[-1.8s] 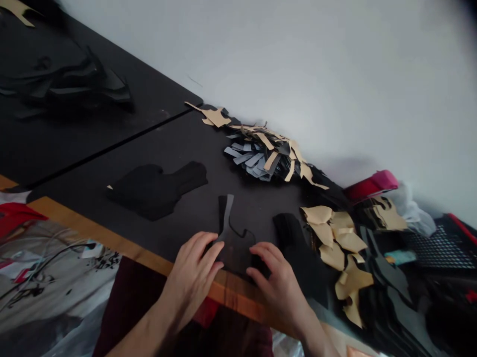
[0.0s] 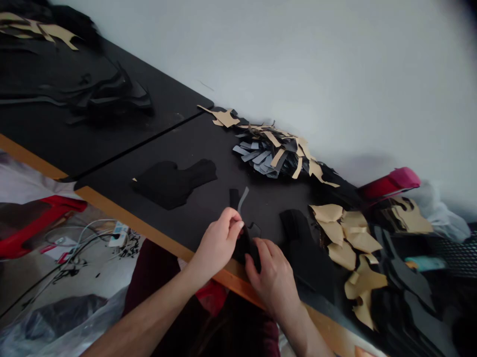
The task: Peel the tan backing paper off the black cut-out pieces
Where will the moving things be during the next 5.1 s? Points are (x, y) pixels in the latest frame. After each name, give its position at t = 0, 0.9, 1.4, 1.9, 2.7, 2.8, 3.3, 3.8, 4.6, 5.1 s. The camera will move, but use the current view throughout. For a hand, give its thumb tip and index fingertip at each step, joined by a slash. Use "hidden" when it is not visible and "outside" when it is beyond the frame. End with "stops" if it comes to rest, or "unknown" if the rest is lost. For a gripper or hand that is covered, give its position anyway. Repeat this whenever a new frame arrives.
dark grey adhesive cut-out piece: (244, 241) (241, 232) (242, 239) (242, 239) (242, 240) (243, 240) (243, 240) (237, 237) (238, 235) (239, 234)
left hand: (241, 222)/(241, 225) (229, 230)/(235, 229) (234, 236)/(237, 229) (221, 243)/(238, 231) (225, 241)/(236, 232) (225, 241)/(236, 232) (224, 245)/(237, 232) (221, 242)/(221, 220) (223, 244)/(230, 233) (225, 246)/(231, 232)
right hand: (253, 252)/(253, 240) (264, 244)/(259, 240) (263, 255)/(256, 251) (259, 260)/(251, 254) (255, 267)/(244, 261) (254, 266)/(243, 262) (254, 268)/(243, 263) (253, 266)/(245, 257) (235, 197)/(236, 198) (235, 198)/(236, 198)

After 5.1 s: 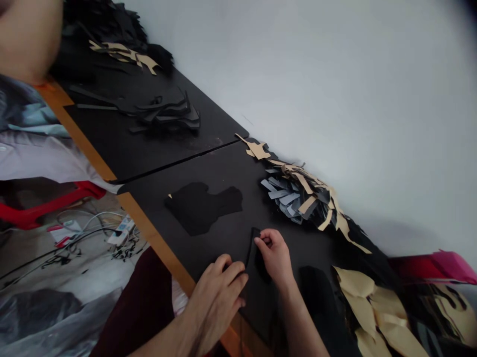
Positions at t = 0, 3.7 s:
left hand: (239, 296)/(249, 280) (266, 308)/(274, 304)
right hand: (259, 238)/(260, 238) (369, 262)/(367, 260)

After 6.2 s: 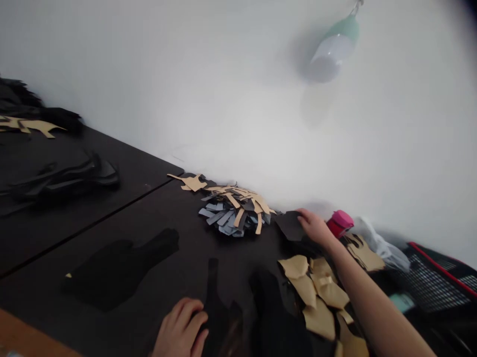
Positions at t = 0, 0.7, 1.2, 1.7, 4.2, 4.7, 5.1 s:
dark grey adhesive cut-out piece: (291, 226) (210, 336) (217, 335) (212, 344) (312, 332) outside outside
tan backing paper: hidden hidden hidden hidden (281, 329) (301, 278) (312, 273)
right hand: (297, 218)/(290, 215) (228, 344)/(218, 334) outside outside (339, 320)/(332, 323) outside unknown

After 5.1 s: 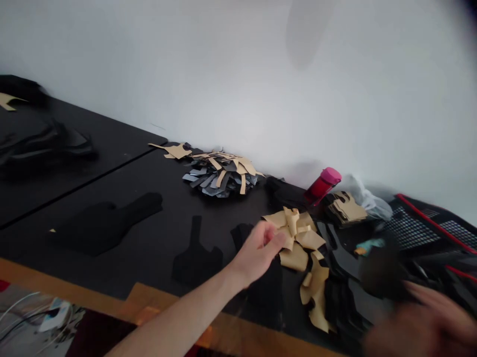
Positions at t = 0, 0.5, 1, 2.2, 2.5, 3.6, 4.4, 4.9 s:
dark grey adhesive cut-out piece: (320, 282) (160, 271) (119, 288) (170, 259) (153, 273) (143, 261) (136, 272) (136, 271)
black fabric cut-out piece: hidden (79, 228) (105, 226) (124, 278) (114, 272) (129, 306) stops
left hand: (283, 235)/(278, 234) (141, 274)/(154, 255) (97, 215)/(104, 202) (118, 265)/(129, 255) (100, 299)/(103, 283) (94, 326)/(111, 315) (105, 321)/(108, 336) (99, 335)/(103, 326)

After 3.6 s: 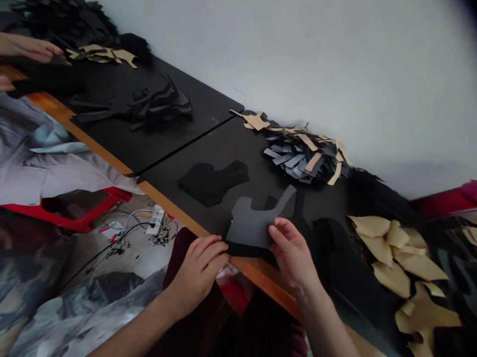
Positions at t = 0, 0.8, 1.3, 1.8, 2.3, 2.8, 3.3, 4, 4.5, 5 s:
dark grey adhesive cut-out piece: (252, 224) (244, 231) stops
left hand: (219, 261)/(230, 258) (226, 261)/(226, 271) (223, 269)/(225, 264) (224, 266)/(229, 269) (221, 271)/(230, 266) (224, 264)/(233, 265) (210, 271)/(213, 259) (220, 260)/(224, 266) (224, 263)/(230, 263) (209, 254)/(211, 255)
right hand: (270, 226)/(273, 224) (263, 235)/(266, 232) stops

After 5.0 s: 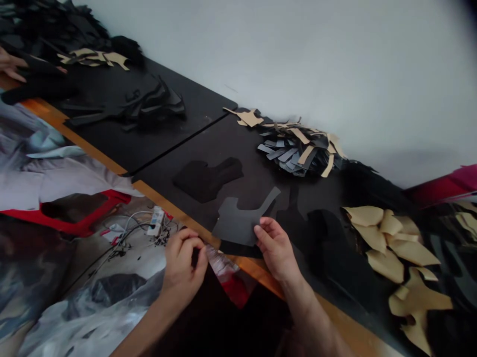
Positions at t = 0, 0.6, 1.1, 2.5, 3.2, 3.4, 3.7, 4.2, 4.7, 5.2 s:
dark grey adhesive cut-out piece: (237, 224) (238, 224) (237, 225) (256, 245) (253, 237) (252, 238) (252, 238) (253, 239) (252, 241) (257, 240)
left hand: (205, 247)/(207, 248) (221, 259)/(231, 255) (218, 252)/(225, 252) (236, 252)/(239, 245) (235, 240)/(243, 232) (234, 241)/(241, 232) (236, 242)/(241, 233) (237, 242)/(241, 233) (237, 243)/(240, 233) (236, 241)/(244, 234)

